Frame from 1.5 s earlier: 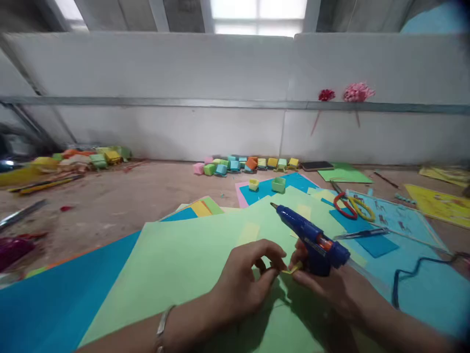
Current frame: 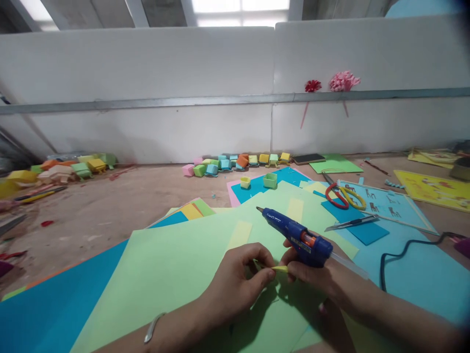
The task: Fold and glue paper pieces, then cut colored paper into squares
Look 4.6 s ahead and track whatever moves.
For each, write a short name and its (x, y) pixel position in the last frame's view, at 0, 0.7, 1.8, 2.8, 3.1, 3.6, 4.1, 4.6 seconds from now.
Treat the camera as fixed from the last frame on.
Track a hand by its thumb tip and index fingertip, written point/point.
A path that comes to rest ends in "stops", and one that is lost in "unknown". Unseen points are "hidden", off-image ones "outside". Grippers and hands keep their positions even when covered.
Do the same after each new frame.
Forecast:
blue hot glue gun: (295, 234) (295, 232) (308, 254) (308, 255) (313, 238) (300, 245) (300, 235) (297, 235)
small folded yellow paper piece: (280, 268) (283, 275) (260, 238) (259, 239) (260, 239) (277, 265) (282, 268) (283, 273)
left hand: (274, 270)/(272, 276) (273, 271)/(281, 293) (257, 250)/(255, 248) (257, 248)/(256, 250) (256, 248)/(254, 249) (267, 272)/(267, 260) (273, 274)/(275, 272) (276, 280)/(282, 279)
right hand: (285, 264)/(285, 250) (286, 263)/(286, 261) (308, 249)/(321, 267) (310, 254)/(318, 268) (309, 242)/(315, 249) (279, 279)/(284, 258) (284, 272)/(290, 269) (282, 273)/(287, 268)

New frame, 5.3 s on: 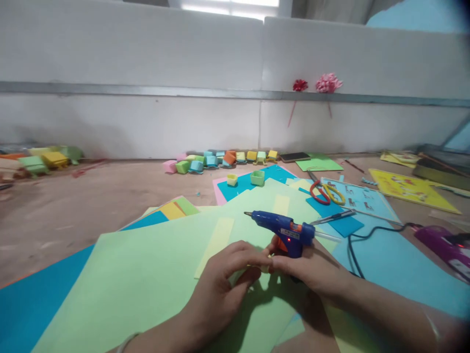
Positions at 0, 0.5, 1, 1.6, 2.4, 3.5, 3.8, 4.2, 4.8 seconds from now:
blue hot glue gun: (283, 228) (347, 184) (351, 195) (356, 207) stops
small folded yellow paper piece: (267, 263) (252, 248) (255, 253) (255, 254) (249, 251) (252, 243) (253, 248) (251, 248) (250, 243)
left hand: (259, 267)/(275, 269) (256, 253)/(252, 231) (248, 257)/(253, 236) (248, 257)/(255, 241) (241, 251)/(249, 240) (254, 245)/(250, 250) (259, 250)/(252, 253) (259, 252)/(248, 248) (256, 250)/(250, 252)
right hand: (270, 264)/(269, 260) (338, 194)/(349, 198) (305, 211)/(301, 205) (264, 250)/(263, 259) (260, 256)/(247, 260) (256, 239)/(257, 244) (253, 247)/(251, 251) (256, 247)/(249, 244) (252, 260)/(254, 259)

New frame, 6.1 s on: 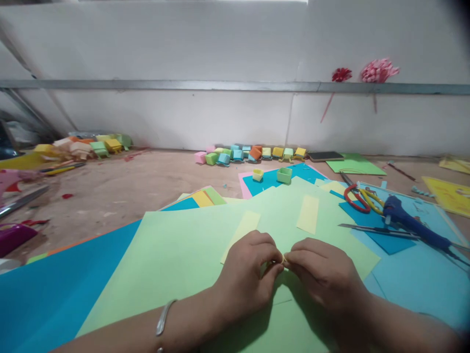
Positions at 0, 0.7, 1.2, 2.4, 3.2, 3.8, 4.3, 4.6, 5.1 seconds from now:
small folded yellow paper piece: (284, 261) (281, 263) (278, 245) (308, 199) (300, 203) stops
long pale yellow paper strip: (242, 231) (242, 231) (242, 231) (250, 227) (282, 245) (285, 256) (286, 253) stops
left hand: (278, 263)/(280, 273) (276, 261)/(278, 276) (282, 253)/(277, 254) (256, 243)/(246, 226) (262, 249)/(281, 231) (286, 295)/(264, 263) (276, 273)/(266, 269) (267, 253)/(268, 268) (268, 254)/(280, 244)
right hand: (293, 259)/(287, 269) (293, 266)/(287, 276) (295, 241)/(294, 248) (319, 195)/(320, 201) (294, 245)/(284, 230) (308, 242)/(299, 250) (305, 246)/(302, 253) (305, 248)/(307, 258) (300, 252)/(290, 237)

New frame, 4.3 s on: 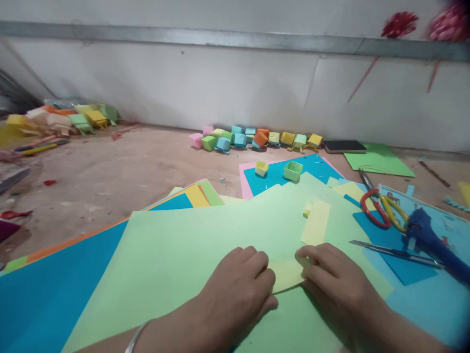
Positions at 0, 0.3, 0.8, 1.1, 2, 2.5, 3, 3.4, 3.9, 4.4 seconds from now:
long pale yellow paper strip: (286, 275) (286, 271) (287, 276) (286, 270) (283, 267) stops
left hand: (273, 294)/(261, 292) (264, 276)/(264, 292) (265, 279)/(280, 270) (263, 279)/(269, 287) (263, 270)/(258, 285) (261, 266)/(256, 279) (261, 266)/(256, 279) (262, 264)/(256, 280) (261, 265)/(255, 281) (260, 265)/(253, 275)
right hand: (308, 272)/(304, 280) (308, 275)/(309, 287) (302, 280)/(293, 261) (305, 276)/(301, 280) (301, 272)/(306, 287) (300, 266)/(307, 281) (300, 269)/(303, 284) (299, 268)/(306, 285) (295, 266)/(306, 281) (296, 264)/(307, 280)

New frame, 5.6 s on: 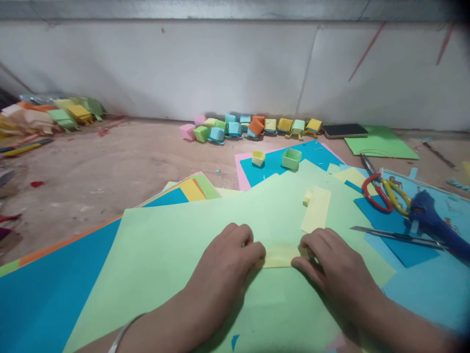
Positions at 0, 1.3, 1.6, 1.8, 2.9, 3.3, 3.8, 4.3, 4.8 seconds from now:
long pale yellow paper strip: (280, 257) (277, 258) (277, 256) (279, 254) (278, 253) (279, 257) (281, 262) (282, 264) (285, 269)
left hand: (249, 257)/(254, 268) (247, 259)/(243, 282) (248, 259)/(247, 274) (247, 255)/(249, 269) (251, 248)/(246, 256) (248, 257)/(247, 261) (253, 260)/(258, 268) (257, 257)/(256, 272) (275, 267)/(278, 272)
right hand: (298, 249)/(306, 258) (313, 283)/(292, 270) (307, 263)/(296, 262) (305, 262)/(294, 260) (302, 244)/(307, 258) (303, 249)/(306, 261) (306, 255)/(302, 266) (307, 258)/(298, 263) (309, 264)/(293, 269)

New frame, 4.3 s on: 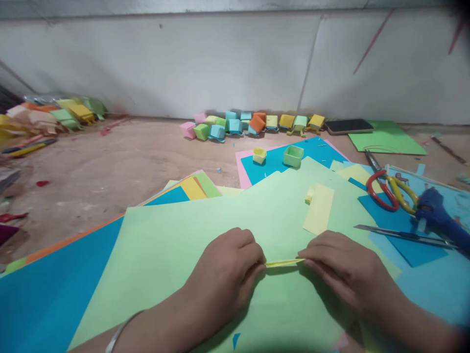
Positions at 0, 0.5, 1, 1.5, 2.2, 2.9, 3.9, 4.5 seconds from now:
long pale yellow paper strip: (283, 263) (287, 268) (292, 282) (294, 266) (285, 252) (257, 234) (246, 222) (259, 230)
left hand: (258, 256)/(258, 271) (277, 266)/(280, 271) (291, 286)/(296, 287) (272, 263)/(280, 261) (256, 244)/(252, 251) (255, 223)/(247, 227) (252, 210)/(247, 223) (278, 262)/(272, 244)
right hand: (310, 257)/(300, 262) (311, 264)/(295, 268) (304, 284)/(292, 286) (327, 268)/(306, 257) (317, 253)/(310, 267) (272, 253)/(283, 282) (288, 258)/(270, 260) (280, 253)/(268, 260)

